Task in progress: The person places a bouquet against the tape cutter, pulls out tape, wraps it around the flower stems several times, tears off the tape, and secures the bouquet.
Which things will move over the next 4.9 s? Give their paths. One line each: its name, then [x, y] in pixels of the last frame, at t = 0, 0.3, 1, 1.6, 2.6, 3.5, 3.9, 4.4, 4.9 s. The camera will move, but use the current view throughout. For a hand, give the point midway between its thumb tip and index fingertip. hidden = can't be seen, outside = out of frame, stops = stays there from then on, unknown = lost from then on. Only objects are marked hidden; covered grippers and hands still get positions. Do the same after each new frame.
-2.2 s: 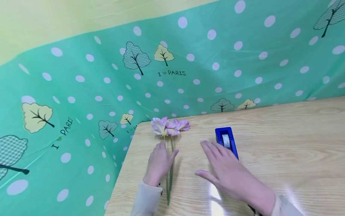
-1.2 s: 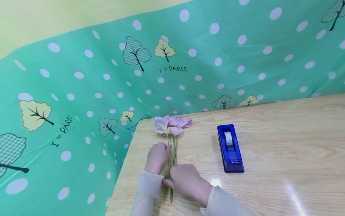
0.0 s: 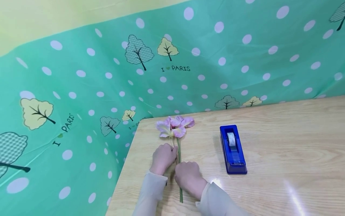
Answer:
bouquet of pink flowers: [176, 134] [175, 135] [175, 134] [171, 128] [163, 135] [170, 146] [172, 150] [173, 151] [177, 157]
left hand: [173, 154] [175, 155] [177, 154] [177, 149] [178, 151] [190, 167] [196, 172] [198, 173] [205, 178]
right hand: [178, 179] [181, 178] [182, 177] [188, 170] [193, 174] [215, 186] [222, 191] [226, 193] [241, 193]

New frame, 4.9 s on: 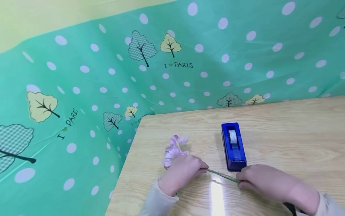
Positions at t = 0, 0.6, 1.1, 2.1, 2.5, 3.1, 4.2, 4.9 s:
bouquet of pink flowers: [178, 153] [185, 162] [187, 161] [189, 161] stops
left hand: [206, 174] [220, 174] [222, 173] [223, 172] [223, 170] [224, 170] [227, 169] [228, 167]
right hand: [241, 190] [257, 182] [260, 177] [240, 159] [237, 160] [236, 157] [238, 159] [241, 167]

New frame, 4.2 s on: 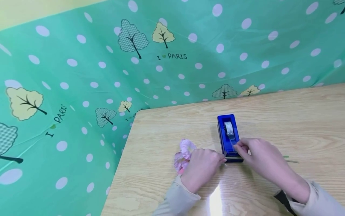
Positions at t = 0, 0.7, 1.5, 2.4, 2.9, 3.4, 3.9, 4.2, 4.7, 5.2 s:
right hand: [234, 152] [237, 159] [236, 165] [237, 167] [238, 166] [244, 167] [238, 158] [241, 163] [242, 164] [236, 164]

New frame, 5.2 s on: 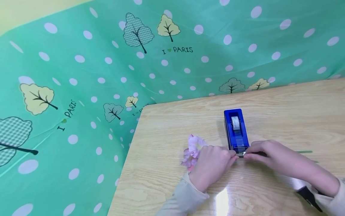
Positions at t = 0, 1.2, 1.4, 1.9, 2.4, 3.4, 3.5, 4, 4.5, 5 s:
left hand: [234, 158] [236, 159] [236, 160] [235, 165] [237, 167] [236, 167] [236, 167] [235, 166] stops
right hand: [243, 159] [244, 160] [245, 160] [247, 166] [249, 171] [242, 157] [241, 157] [241, 157] [244, 157] [245, 158]

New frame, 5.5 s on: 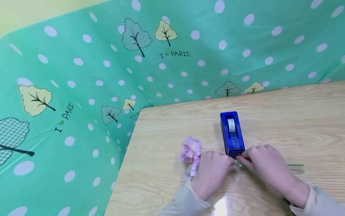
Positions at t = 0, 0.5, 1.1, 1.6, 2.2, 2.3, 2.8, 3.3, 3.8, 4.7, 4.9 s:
bouquet of pink flowers: [193, 156] [190, 155] [188, 153] [187, 154] [188, 153] [188, 153] [188, 154] [186, 152] [186, 151] [185, 152] [184, 155]
left hand: [233, 169] [236, 164] [234, 161] [233, 160] [233, 160] [233, 160] [233, 160] [232, 160] stops
right hand: [241, 165] [239, 154] [243, 147] [241, 163] [238, 161] [238, 160] [236, 157] [234, 161] [236, 161] [235, 161] [232, 156]

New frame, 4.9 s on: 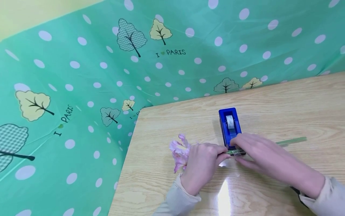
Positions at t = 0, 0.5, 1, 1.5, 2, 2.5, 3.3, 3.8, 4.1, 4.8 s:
bouquet of pink flowers: [183, 154] [182, 155] [183, 161] [192, 158] [184, 158] [176, 151] [194, 117] [189, 116] [190, 115] [198, 107]
left hand: [229, 155] [228, 155] [228, 160] [236, 169] [232, 162] [221, 153] [239, 165] [228, 146] [214, 133] [210, 129]
right hand: [230, 154] [235, 157] [233, 159] [236, 155] [237, 155] [235, 157] [234, 146] [228, 149] [225, 157] [219, 170]

